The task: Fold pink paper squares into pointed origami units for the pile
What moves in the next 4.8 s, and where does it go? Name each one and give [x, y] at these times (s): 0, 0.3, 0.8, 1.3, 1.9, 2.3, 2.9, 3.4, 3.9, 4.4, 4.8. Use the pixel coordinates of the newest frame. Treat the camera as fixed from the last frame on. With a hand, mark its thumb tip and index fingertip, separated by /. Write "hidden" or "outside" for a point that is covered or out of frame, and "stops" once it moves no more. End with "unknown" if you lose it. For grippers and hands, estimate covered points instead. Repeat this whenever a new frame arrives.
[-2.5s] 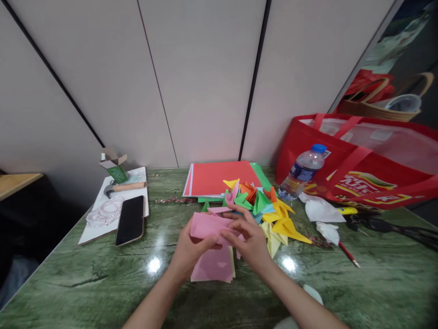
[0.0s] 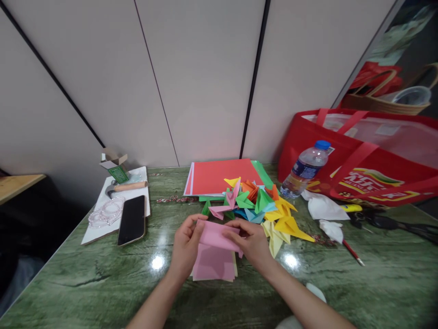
pink paper square: [218, 236] [217, 237] [217, 245] [221, 250] [218, 230] [218, 232] [218, 231] [217, 229] [216, 233] [215, 236] [215, 236]
left hand: [204, 223]/[206, 221] [205, 223]/[206, 223] [208, 225]/[210, 226] [211, 227]/[213, 228] [225, 236]/[223, 234] [221, 235]/[220, 236] [227, 241]/[223, 233] [222, 235]/[217, 242] [216, 230]/[212, 237] [211, 226]/[210, 228] [209, 225]/[206, 234]
right hand: [224, 231]/[225, 231] [223, 231]/[224, 235] [221, 240]/[222, 236] [221, 245]/[218, 239] [224, 231]/[222, 225] [226, 237]/[221, 226] [225, 237]/[222, 225] [225, 236]/[221, 224] [225, 239]/[220, 228] stops

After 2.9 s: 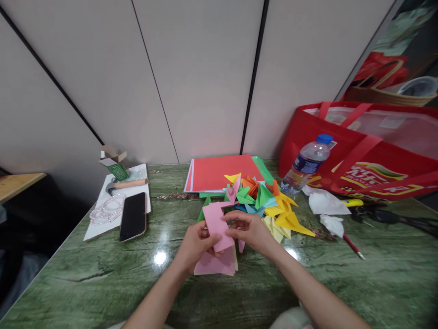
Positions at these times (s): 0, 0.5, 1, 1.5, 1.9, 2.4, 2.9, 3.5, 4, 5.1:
pink paper square: [218, 227] [217, 225] [216, 228] [216, 232] [215, 232] [215, 232] [217, 224] [218, 222] [217, 222] [221, 237]
left hand: [227, 236]/[223, 228] [222, 231]/[217, 237] [216, 225]/[212, 232] [211, 221]/[210, 224] [209, 221]/[206, 229] [205, 218]/[204, 223] [215, 223]/[217, 233] [220, 226]/[223, 237] [220, 226]/[222, 236] [221, 239]/[212, 256]
right hand: [226, 232]/[222, 221] [225, 231]/[221, 220] [225, 234]/[220, 224] [224, 235]/[218, 225] [224, 235]/[218, 226] [224, 236]/[218, 228] [225, 230]/[222, 220] [226, 229]/[223, 218] [225, 229]/[223, 218] [223, 236]/[222, 238]

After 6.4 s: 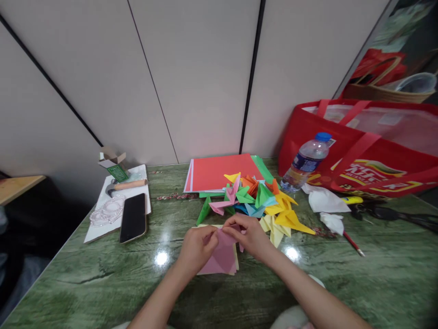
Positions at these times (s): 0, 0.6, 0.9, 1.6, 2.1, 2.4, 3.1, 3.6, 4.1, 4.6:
pink paper square: [222, 236] [226, 224] [226, 225] [226, 231] [228, 238] [228, 238] [219, 228] [226, 223] [219, 213] [225, 223]
left hand: [216, 234]/[222, 241] [203, 221]/[208, 225] [212, 223]/[211, 213] [221, 236]/[220, 226] [219, 233]/[221, 239] [219, 231]/[225, 235] [210, 219]/[211, 236] [219, 226]/[219, 222] [208, 218]/[209, 219] [218, 227]/[216, 218]
right hand: [224, 228]/[225, 232] [235, 214]/[233, 216] [234, 214]/[232, 213] [231, 216]/[229, 218] [227, 218]/[225, 225] [232, 210]/[226, 221] [219, 240]/[219, 240] [223, 233]/[222, 236] [226, 226]/[225, 227] [225, 224]/[229, 225]

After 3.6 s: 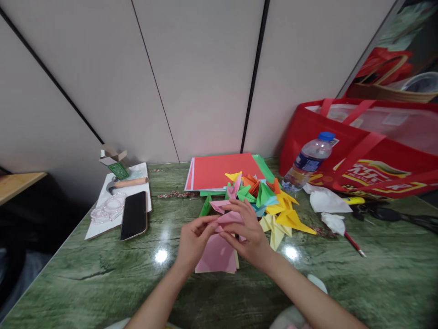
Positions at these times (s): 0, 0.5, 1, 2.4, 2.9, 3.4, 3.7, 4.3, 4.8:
pink paper square: [227, 222] [220, 212] [226, 222] [225, 217] [224, 219] [223, 221] [223, 221] [224, 217] [222, 214]
left hand: [219, 225]/[220, 220] [209, 216]/[210, 218] [219, 225]/[216, 217] [221, 226]/[222, 222] [222, 230]/[223, 222] [223, 233]/[225, 230] [225, 231]/[227, 229] [225, 226]/[226, 227] [223, 224]/[223, 221]
right hand: [224, 232]/[223, 235] [227, 225]/[226, 226] [226, 223]/[230, 224] [225, 228]/[227, 223] [226, 227]/[230, 226] [226, 230]/[229, 228] [227, 229]/[228, 230] [229, 228]/[230, 220] [225, 225]/[240, 201]

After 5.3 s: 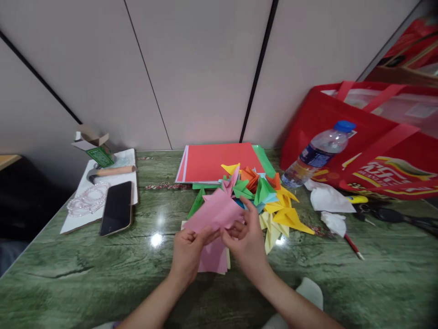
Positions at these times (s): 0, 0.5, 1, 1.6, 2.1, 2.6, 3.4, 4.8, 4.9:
pink paper square: [215, 215] [210, 214] [211, 227] [210, 238] [206, 247] [206, 248] [209, 254] [211, 258] [211, 257]
left hand: [214, 228]/[214, 233] [212, 229]/[211, 224] [209, 233]/[207, 229] [204, 223]/[205, 229] [207, 225]/[208, 232] [211, 227]/[210, 236] [214, 237]/[210, 245] [217, 243]/[210, 250] [217, 244]/[209, 252]
right hand: [223, 228]/[240, 198] [221, 229]/[231, 199] [240, 212]/[244, 194] [218, 226]/[216, 223] [217, 233]/[206, 220] [214, 232]/[213, 230] [213, 239]/[217, 224] [213, 231]/[212, 229] [214, 231]/[213, 233]

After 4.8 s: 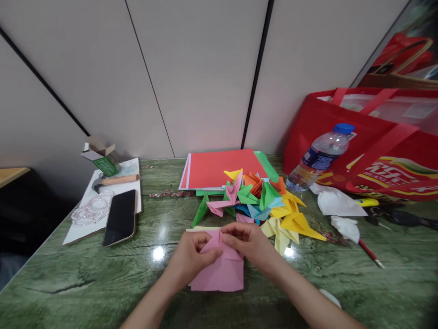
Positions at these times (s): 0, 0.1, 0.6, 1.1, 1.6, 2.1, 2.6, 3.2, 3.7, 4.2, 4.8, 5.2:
pink paper square: [219, 267] [219, 265] [222, 271] [222, 269] [222, 270] [222, 270] [221, 269] [225, 273] [227, 277] [224, 273] [223, 278] [201, 249]
left hand: [224, 250]/[217, 258] [224, 251]/[216, 260] [228, 253]/[220, 260] [227, 247]/[217, 256] [227, 246]/[216, 259] [226, 249]/[216, 259] [225, 251]/[209, 261] [233, 257]/[217, 264] [234, 262]/[219, 271] [229, 249]/[216, 258] [219, 240]/[213, 258] [190, 214]/[186, 231]
right hand: [220, 237]/[218, 236] [220, 237]/[220, 240] [221, 236]/[227, 244] [221, 242]/[220, 237] [222, 242]/[218, 236] [221, 242]/[218, 235] [220, 238]/[218, 237] [221, 236]/[219, 240] [219, 241]/[226, 248] [221, 238]/[221, 238] [218, 246]/[224, 252] [228, 229]/[230, 233]

